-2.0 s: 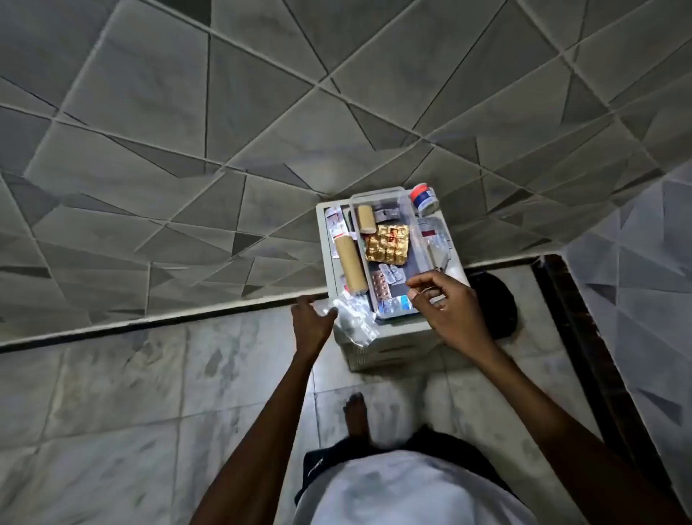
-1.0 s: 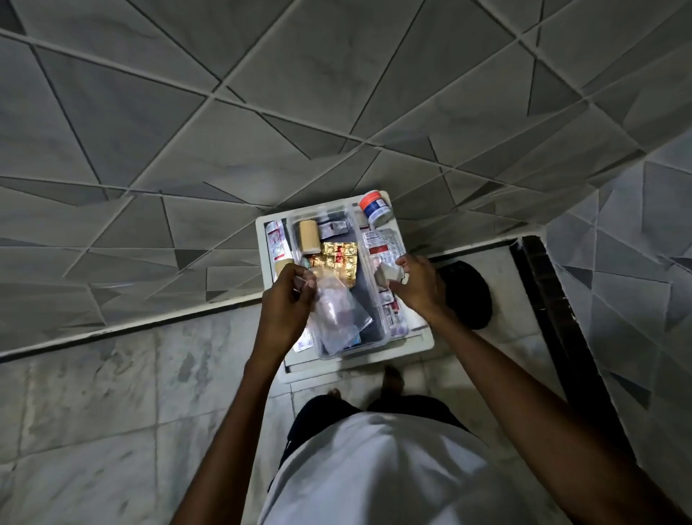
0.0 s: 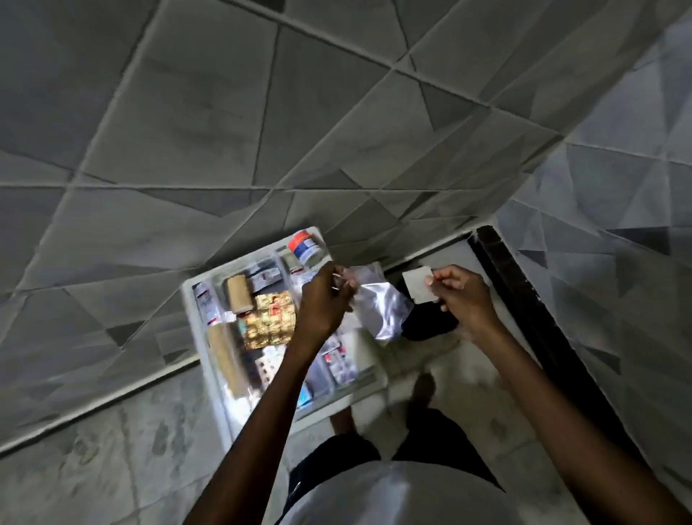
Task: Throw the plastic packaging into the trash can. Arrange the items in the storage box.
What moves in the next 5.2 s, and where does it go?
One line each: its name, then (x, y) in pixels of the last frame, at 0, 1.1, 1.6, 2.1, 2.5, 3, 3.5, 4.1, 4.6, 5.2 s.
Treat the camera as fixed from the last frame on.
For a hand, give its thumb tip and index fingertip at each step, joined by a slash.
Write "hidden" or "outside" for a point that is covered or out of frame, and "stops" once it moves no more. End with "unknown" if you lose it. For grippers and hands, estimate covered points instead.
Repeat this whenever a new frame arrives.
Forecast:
small jar with red lid: (306, 248) (306, 248) (306, 248) (306, 248) (299, 250) (282, 241) (245, 282) (233, 288) stops
long tan bandage roll: (228, 359) (228, 359) (228, 359) (228, 359) (228, 359) (225, 364) (223, 364) (226, 334) (247, 347) (233, 347)
left hand: (353, 282)/(349, 283) (417, 299)/(418, 294) (452, 257)/(452, 256) (257, 309)/(261, 306) (203, 353)/(194, 321) (240, 397)/(210, 324) (252, 395)/(215, 322) (254, 369)/(218, 287) (273, 367)/(246, 305) (198, 319)/(199, 322)
right hand: (427, 279)/(430, 281) (446, 289)/(445, 288) (478, 255)/(474, 250) (321, 288)/(315, 276) (303, 270)/(295, 227) (290, 259)/(285, 225) (266, 294)/(252, 262) (279, 302)/(280, 276) (290, 322)/(284, 298) (319, 293)/(318, 273)

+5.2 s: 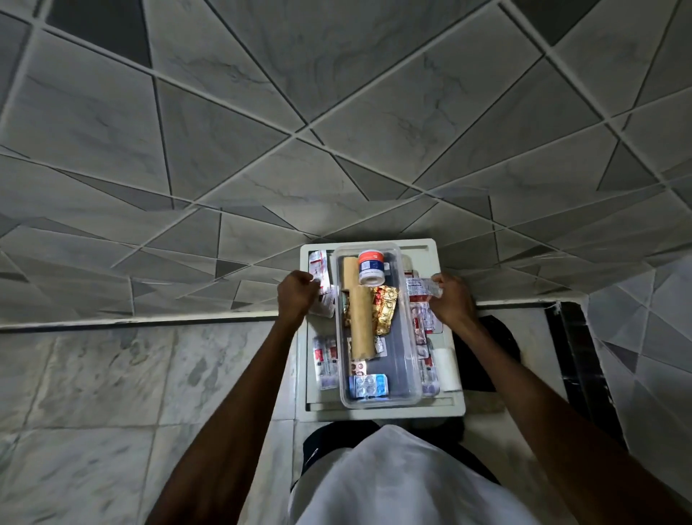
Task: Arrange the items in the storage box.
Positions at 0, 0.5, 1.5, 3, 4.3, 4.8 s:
large silver blister pack with red label: (423, 289) (421, 292) (437, 285) (382, 333) stops
narrow silver blister strip: (319, 267) (321, 259) (347, 299) (379, 320) (384, 311) (385, 310)
small white blister pack with red mark: (323, 303) (323, 303) (323, 303) (323, 303) (329, 303) (336, 323)
left hand: (320, 281)/(316, 284) (329, 264)/(313, 264) (362, 309)/(352, 312) (368, 326)/(370, 321) (324, 326)/(326, 285) (352, 358)/(333, 306)
right hand: (430, 302)/(433, 283) (421, 312)/(431, 283) (446, 266)/(447, 261) (390, 332)/(391, 324) (403, 311)/(396, 314) (426, 325)/(420, 324)

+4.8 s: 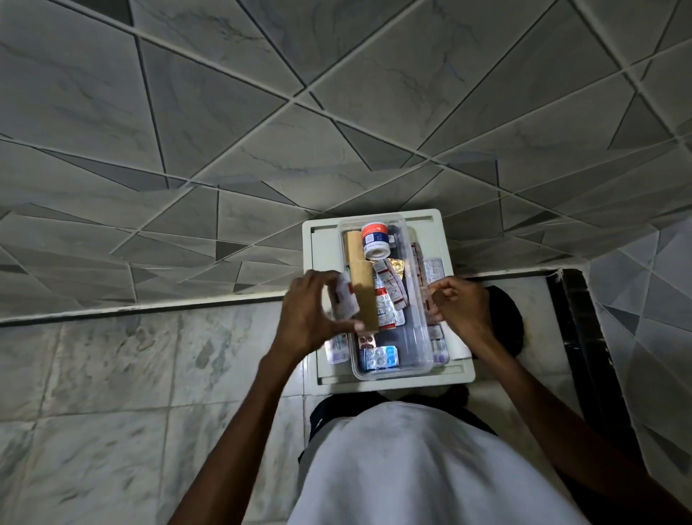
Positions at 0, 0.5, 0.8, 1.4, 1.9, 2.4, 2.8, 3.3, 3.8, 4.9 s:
small white blister pack with red mark: (345, 297) (397, 323) (395, 327) (392, 328) (392, 328) (392, 328) (392, 328) (392, 328) hidden hidden
white pill blister pack: (435, 271) (435, 271) (439, 275) (441, 266) (428, 256) (388, 286) (391, 280) stops
white gauze roll: (457, 344) (457, 344) (457, 344) (457, 344) (457, 344) (457, 344) (450, 322) (455, 319) (379, 348) (376, 352)
silver blister pack with red patches: (337, 347) (337, 347) (337, 347) hidden hidden hidden (337, 335) (342, 338) (341, 339) (353, 325)
left hand: (363, 330)/(340, 280) (406, 351)/(391, 301) (401, 347)/(387, 294) (369, 305)/(354, 282) (359, 300)/(344, 282) (354, 300)/(343, 287) (341, 363)/(331, 315) (351, 370)/(334, 304) (347, 369)/(334, 312) (329, 314)/(323, 309)
right hand: (435, 294)/(429, 294) (460, 291)/(449, 294) (436, 281)/(446, 267) (452, 263)/(450, 256) (447, 244)/(442, 236) (396, 273)/(398, 267) (452, 343)/(443, 303) (451, 348)/(452, 296) (365, 355)/(394, 329) (388, 328)/(385, 319)

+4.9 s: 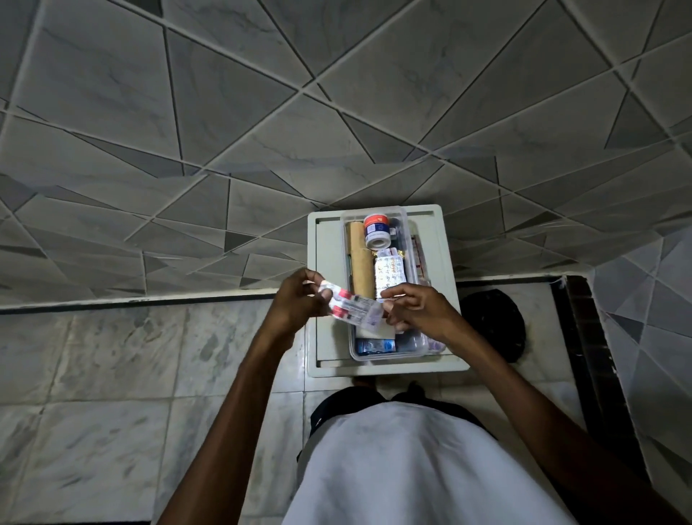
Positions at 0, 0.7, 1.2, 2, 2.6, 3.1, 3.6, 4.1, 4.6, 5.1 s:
white gauze roll: (373, 331) (376, 326) (387, 318) stops
silver blister pack with red patches: (351, 306) (391, 305) (391, 305) (391, 305) hidden hidden hidden hidden hidden hidden
long silver blister strips with red print: (435, 344) (436, 336) (437, 330) (451, 287) (405, 285) stops
white medicine strip with red print: (419, 271) (419, 271) (419, 271) (419, 271) (419, 271) (419, 271) (419, 271) (426, 245) (450, 251) (393, 274)
left hand: (329, 293)/(323, 288) (357, 326)/(349, 311) (356, 302)/(345, 290) (358, 283)/(351, 269) (378, 259)/(376, 246) (380, 243)/(378, 242) (372, 247)/(367, 250) (360, 274)/(349, 247) (358, 268)/(344, 249) (349, 274)/(342, 262)
right hand: (384, 309)/(382, 301) (395, 341)/(395, 330) (430, 338)/(450, 322) (451, 292)/(459, 298) (429, 295)/(421, 293) (429, 297)/(424, 291) (418, 277)/(420, 276) (421, 281)/(415, 228) (447, 241)/(445, 234) (398, 254)/(395, 244)

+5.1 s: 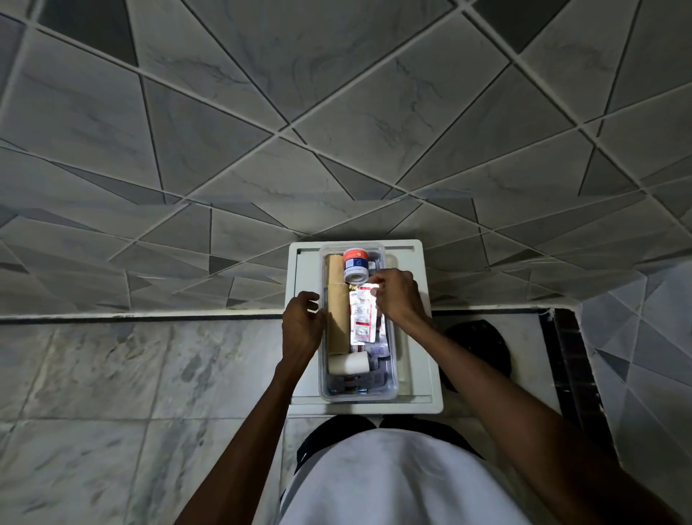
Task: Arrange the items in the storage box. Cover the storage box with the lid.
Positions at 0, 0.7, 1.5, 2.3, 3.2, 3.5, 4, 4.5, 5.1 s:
long silver blister strips with red print: (377, 341) (362, 348) (343, 360) (343, 360) hidden hidden hidden hidden hidden
clear plastic storage box: (358, 322) (358, 322) (356, 320) (391, 317) (332, 355) (332, 355) (332, 355) hidden hidden
dark blue-grey box lid: hidden hidden hidden (314, 323) (326, 307) (361, 295) (359, 310) (366, 319) (367, 318)
left hand: (323, 310)/(316, 298) (324, 310)/(317, 299) (311, 325)/(317, 321) (286, 318)/(284, 336) (277, 301)/(279, 313) (334, 276)/(336, 281) (329, 277)/(332, 275) (330, 290)/(330, 295) (332, 296)/(326, 286)
right hand: (373, 292)/(370, 282) (373, 342)/(374, 315) (389, 319)/(388, 321) (429, 315)/(426, 320) (356, 299)/(350, 292) (377, 287)/(379, 279) (384, 297)/(391, 280) (390, 315)/(407, 319) (390, 316)/(398, 304)

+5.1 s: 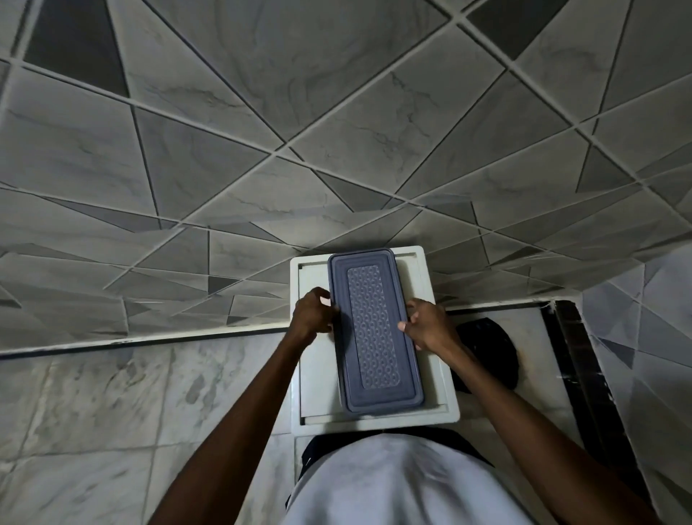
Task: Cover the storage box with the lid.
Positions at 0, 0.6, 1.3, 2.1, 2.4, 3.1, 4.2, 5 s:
left hand: (338, 310)/(331, 301) (336, 254)/(334, 256) (336, 252)/(337, 256) (358, 249)/(350, 257) (335, 266)/(330, 265) (337, 304)/(332, 306) (333, 278)/(331, 290) (340, 325)/(335, 330)
right hand: (399, 326)/(405, 313) (384, 252)/(382, 249) (384, 253)/(381, 251) (368, 246)/(374, 254) (390, 265)/(390, 266) (395, 299)/(403, 300) (391, 276)/(401, 288) (403, 322)/(405, 325)

